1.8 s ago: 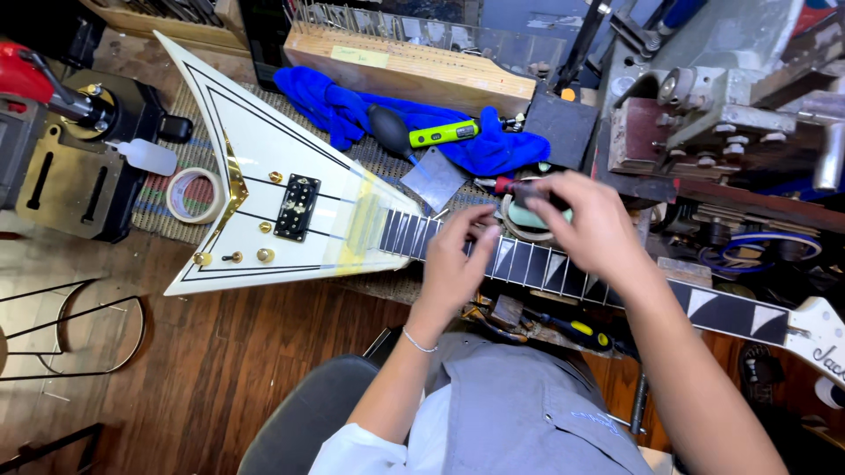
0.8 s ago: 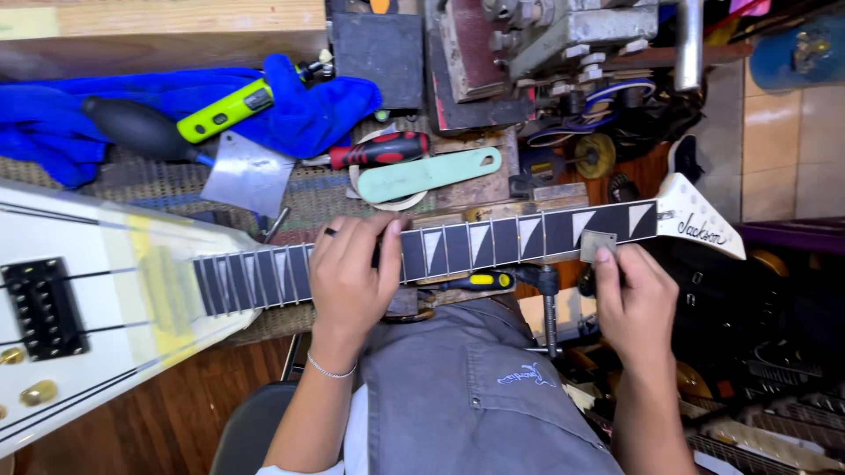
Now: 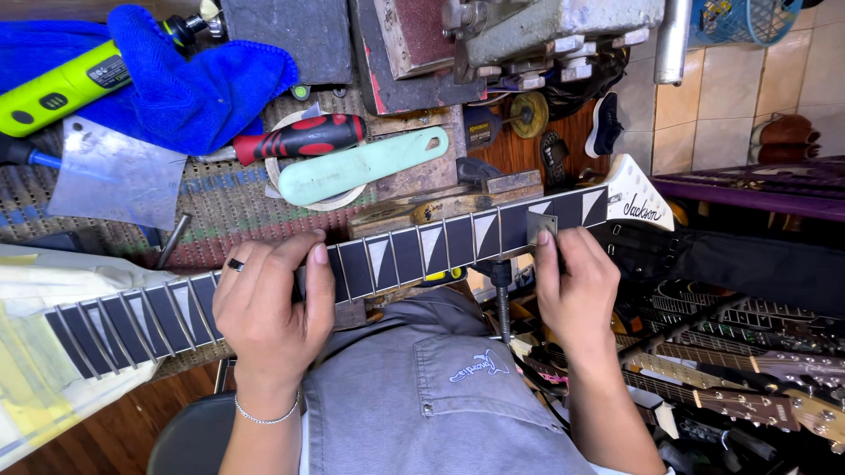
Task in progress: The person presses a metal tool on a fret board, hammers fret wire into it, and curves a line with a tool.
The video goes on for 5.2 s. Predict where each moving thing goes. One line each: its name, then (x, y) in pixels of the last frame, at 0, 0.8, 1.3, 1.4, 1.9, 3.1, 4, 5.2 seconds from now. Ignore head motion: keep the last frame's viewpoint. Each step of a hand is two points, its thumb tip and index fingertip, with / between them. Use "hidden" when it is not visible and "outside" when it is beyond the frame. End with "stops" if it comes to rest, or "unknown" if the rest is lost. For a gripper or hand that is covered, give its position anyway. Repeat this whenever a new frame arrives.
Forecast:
small square metal scraper: (541, 228) (538, 230) (536, 228) (539, 233) (535, 236) (571, 238) (539, 233) (539, 234)
left hand: (318, 246)/(325, 242) (315, 249)/(324, 244) (313, 252)/(321, 249) (312, 254)/(320, 251) (311, 253)/(320, 249) (310, 255)/(318, 254) stops
right hand: (546, 233)/(546, 261) (550, 236)/(547, 263) (544, 232)/(540, 264) (546, 235)/(538, 264) (575, 228)/(555, 257) (579, 235)/(569, 264) (539, 226)/(556, 256) (541, 231)/(548, 256)

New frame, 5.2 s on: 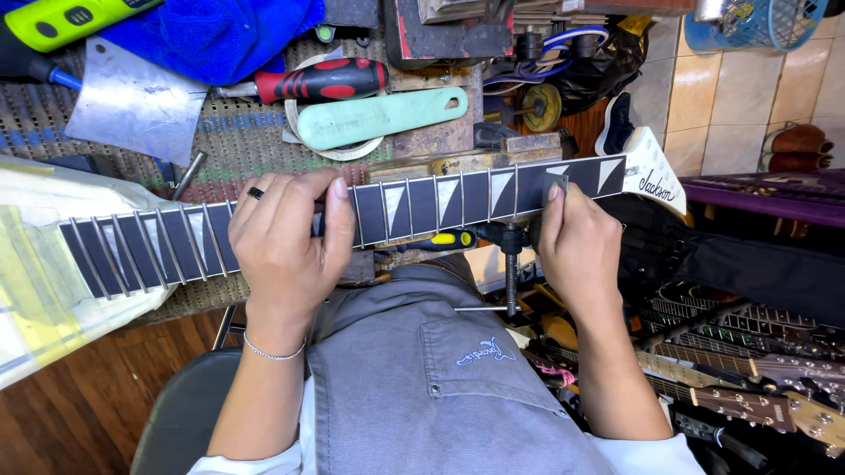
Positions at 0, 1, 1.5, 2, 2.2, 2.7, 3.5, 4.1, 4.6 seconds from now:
small square metal scraper: (557, 189) (585, 186) (411, 83) outside outside stops
short piece of fret wire: hidden hidden hidden hidden hidden hidden outside (427, 300) (500, 310)
left hand: (334, 180)/(337, 182) (335, 187)/(341, 187) (334, 200)/(336, 201) (329, 212)/(315, 249) (289, 222)/(301, 215) outside outside (424, 297)/(431, 276) (493, 282)/(497, 266)
right hand: (557, 192)/(562, 219) (608, 193)/(593, 225) (409, 112)/(427, 137) outside outside (388, 229)/(395, 228) (391, 233)/(396, 233) (432, 320)/(425, 254) (505, 327)/(507, 275)

